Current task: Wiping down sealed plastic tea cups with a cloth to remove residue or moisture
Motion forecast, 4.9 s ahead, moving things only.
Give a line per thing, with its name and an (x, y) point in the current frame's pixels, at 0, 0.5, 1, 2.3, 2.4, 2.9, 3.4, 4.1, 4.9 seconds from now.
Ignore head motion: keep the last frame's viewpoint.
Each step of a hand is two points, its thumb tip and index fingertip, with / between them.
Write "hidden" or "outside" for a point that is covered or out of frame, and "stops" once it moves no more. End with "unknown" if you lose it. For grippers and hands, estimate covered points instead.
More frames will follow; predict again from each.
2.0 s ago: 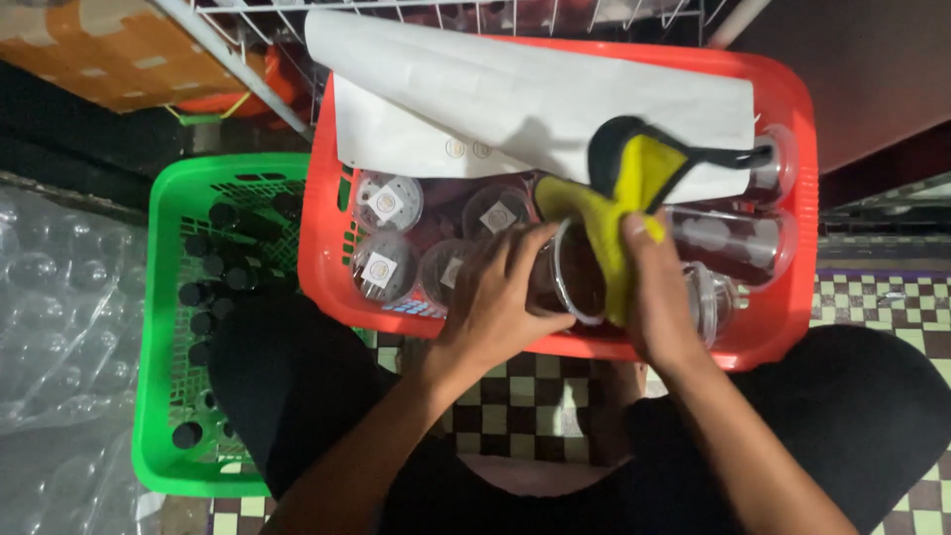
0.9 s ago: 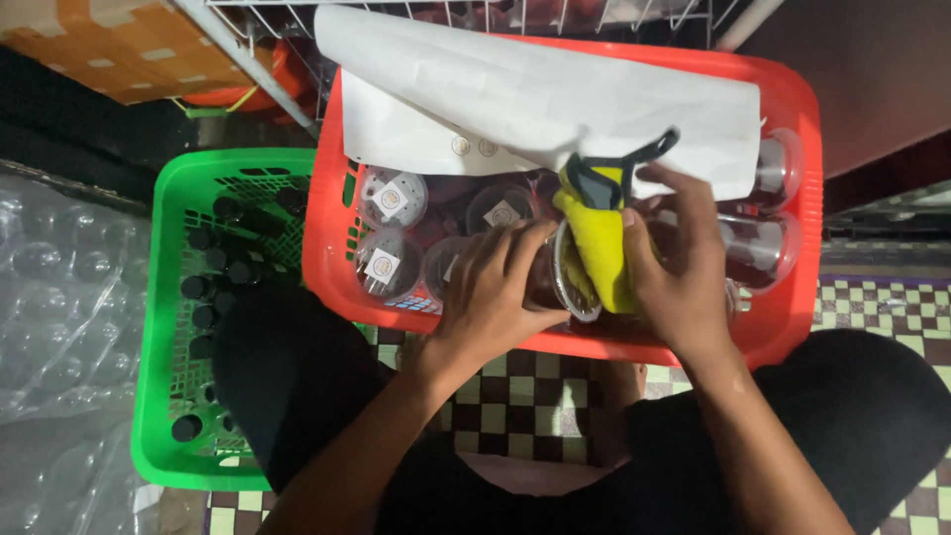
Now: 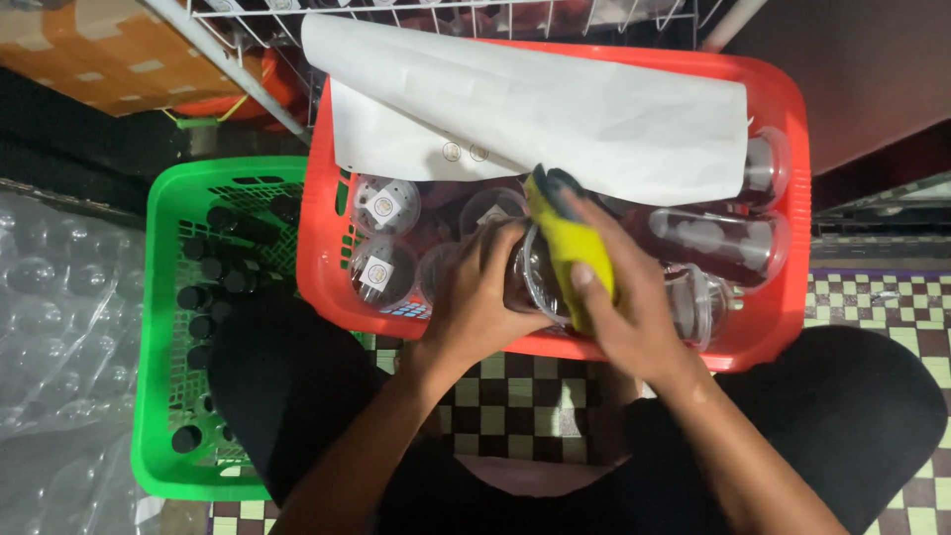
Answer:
sealed plastic cup of dark tea: (532, 276) (539, 287) (555, 275) (546, 282) (521, 282) (542, 266) (521, 265) (506, 264) (485, 249)
yellow and gray cloth: (571, 242) (588, 267) (658, 198) (564, 220) (533, 241) (604, 213) (584, 226) (568, 252) (556, 237)
left hand: (568, 302)/(534, 228) (582, 318)/(550, 245) (576, 316)/(548, 233) (565, 316)/(546, 237) (551, 306)/(524, 232) (590, 302)/(555, 232) (527, 244)/(521, 243) (526, 238)/(514, 220) (495, 213)/(489, 202)
right hand: (583, 264)/(570, 198) (588, 288)/(560, 234) (616, 224)/(664, 176) (584, 256)/(578, 188) (551, 287)/(542, 216) (630, 210)/(618, 181) (586, 259)/(605, 225) (568, 292)/(586, 253) (557, 259)/(570, 238)

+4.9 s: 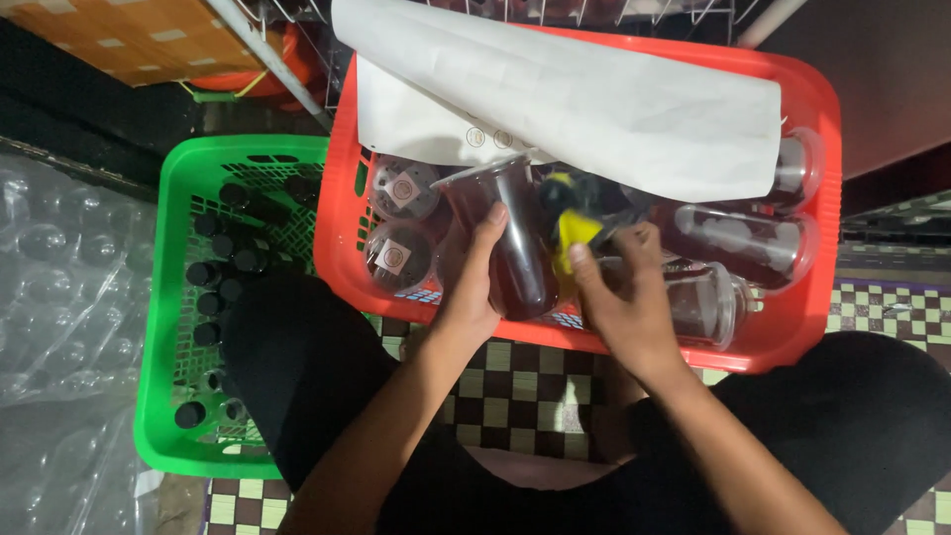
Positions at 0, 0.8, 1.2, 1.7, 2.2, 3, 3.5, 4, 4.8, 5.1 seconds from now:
sealed plastic cup of dark tea: (505, 235) (516, 241) (533, 251) (516, 243) (542, 251) (479, 220) (537, 253) (535, 250) (512, 243) (550, 258)
yellow and gray cloth: (576, 226) (649, 233) (633, 218) (624, 223) (731, 184) (697, 198) (639, 235) (594, 285) (578, 257) (603, 306)
left hand: (519, 197)/(509, 187) (546, 212)/(527, 207) (556, 218)/(536, 202) (554, 262)/(522, 218) (567, 286)/(556, 216) (502, 219)/(481, 176) (552, 265)/(550, 220) (556, 291)/(531, 223) (529, 232)/(521, 223) (572, 302)/(559, 226)
right hand: (577, 248)/(590, 228) (704, 190)/(672, 182) (616, 232)/(660, 184) (623, 226)/(648, 200) (792, 166)/(749, 136) (690, 207)/(710, 206) (637, 207)/(723, 140) (560, 299)/(547, 257) (611, 254)/(557, 214) (612, 255)/(598, 289)

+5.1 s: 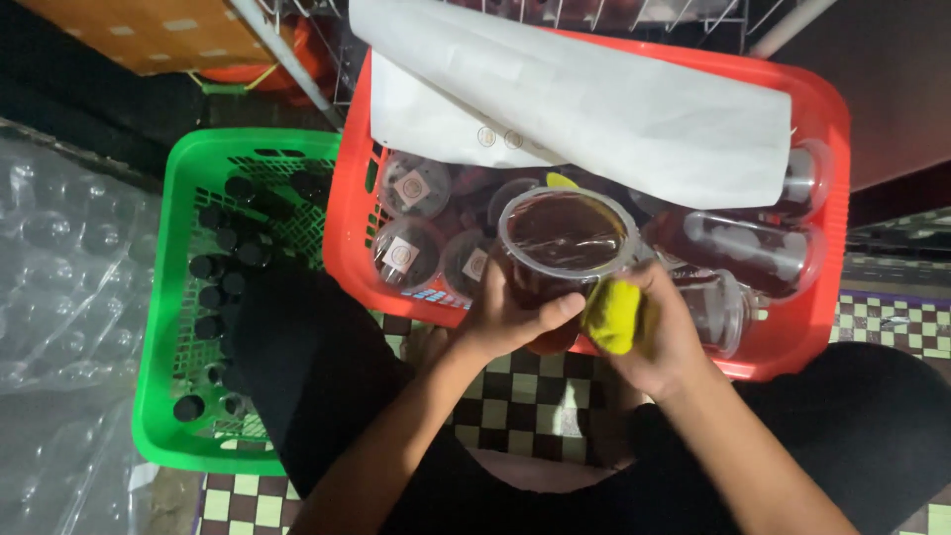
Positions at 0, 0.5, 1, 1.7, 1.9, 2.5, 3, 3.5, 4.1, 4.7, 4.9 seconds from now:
sealed plastic cup of dark tea: (560, 260) (531, 253) (537, 245) (547, 254) (539, 249) (528, 245) (543, 256) (528, 247) (528, 253) (537, 259) (525, 253)
yellow and gray cloth: (612, 309) (588, 264) (570, 282) (611, 250) (594, 248) (600, 234) (583, 254) (551, 281) (579, 257) (593, 253) (549, 269)
left hand: (581, 304)/(570, 229) (550, 231)/(532, 219) (541, 227)/(514, 217) (543, 228)/(537, 204) (536, 218)/(530, 198) (524, 201)/(515, 193) (553, 219)/(536, 198) (506, 220)/(533, 217) (501, 220)/(550, 209) (529, 218)/(519, 208) (520, 222)/(515, 206)
right hand: (622, 259)/(607, 292) (569, 329)/(598, 232) (561, 305)/(593, 226) (618, 256)/(608, 235) (584, 272)/(638, 213) (608, 235)/(605, 207) (604, 261)/(617, 187) (548, 307)/(563, 212) (576, 277)/(637, 178) (577, 267)/(610, 199) (551, 308)/(555, 243)

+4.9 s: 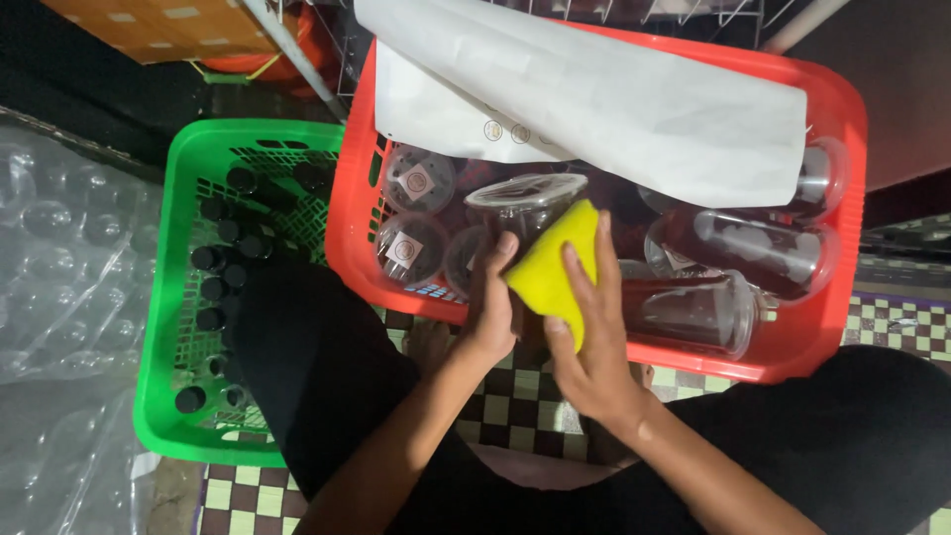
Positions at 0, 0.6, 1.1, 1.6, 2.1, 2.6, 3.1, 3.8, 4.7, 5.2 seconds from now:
sealed plastic cup of dark tea: (532, 250) (528, 247) (530, 247) (523, 246) (512, 241) stops
yellow and gray cloth: (557, 267) (552, 257) (569, 244) (577, 244) (553, 268) (550, 293) (563, 264) (570, 269) (588, 295) (559, 301)
left hand: (528, 219)/(522, 201) (510, 225)/(549, 214) (517, 218)/(530, 197) (511, 220)/(523, 203) (479, 222)/(487, 192) (468, 213)/(509, 183) (482, 215)/(502, 187) (488, 216)/(496, 185) (476, 211)/(482, 187) (473, 211)/(507, 197)
right hand: (558, 307)/(564, 241) (547, 298)/(554, 235) (569, 283)/(580, 217) (580, 271)/(577, 214) (562, 318)/(547, 257) (587, 324)/(527, 301) (591, 303)/(548, 257) (591, 303)/(551, 260) (605, 334)/(563, 295) (581, 337)/(536, 289)

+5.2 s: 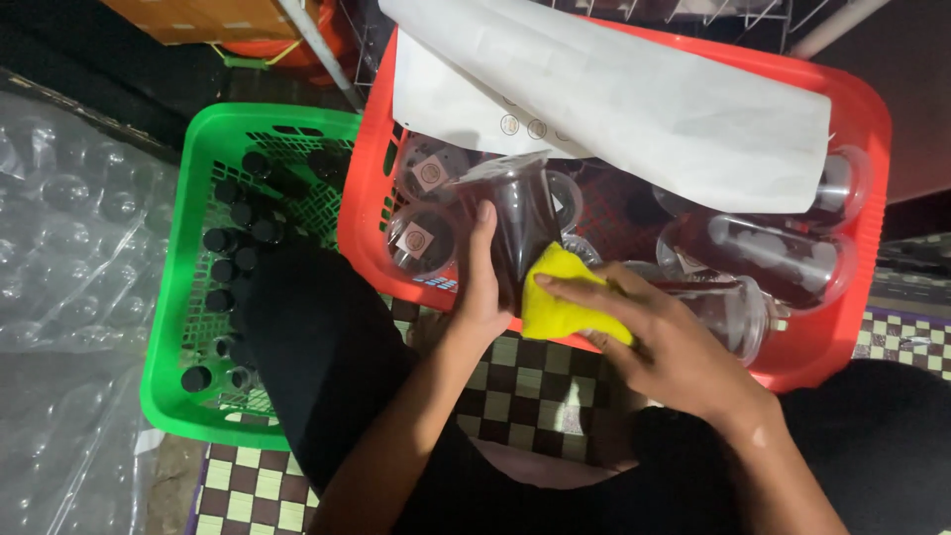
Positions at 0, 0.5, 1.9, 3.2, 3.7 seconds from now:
sealed plastic cup of dark tea: (519, 230) (525, 234) (552, 245) (523, 227) (509, 238)
yellow and gray cloth: (568, 297) (627, 255) (583, 260) (566, 260) (569, 267)
left hand: (486, 204)/(520, 191) (499, 202)/(510, 189) (540, 235)/(539, 210) (510, 204)/(488, 184) (469, 225)/(493, 195)
right hand: (587, 334)/(545, 283) (636, 256)/(635, 192) (579, 300)/(587, 240) (558, 301)/(562, 243) (571, 298)/(579, 238)

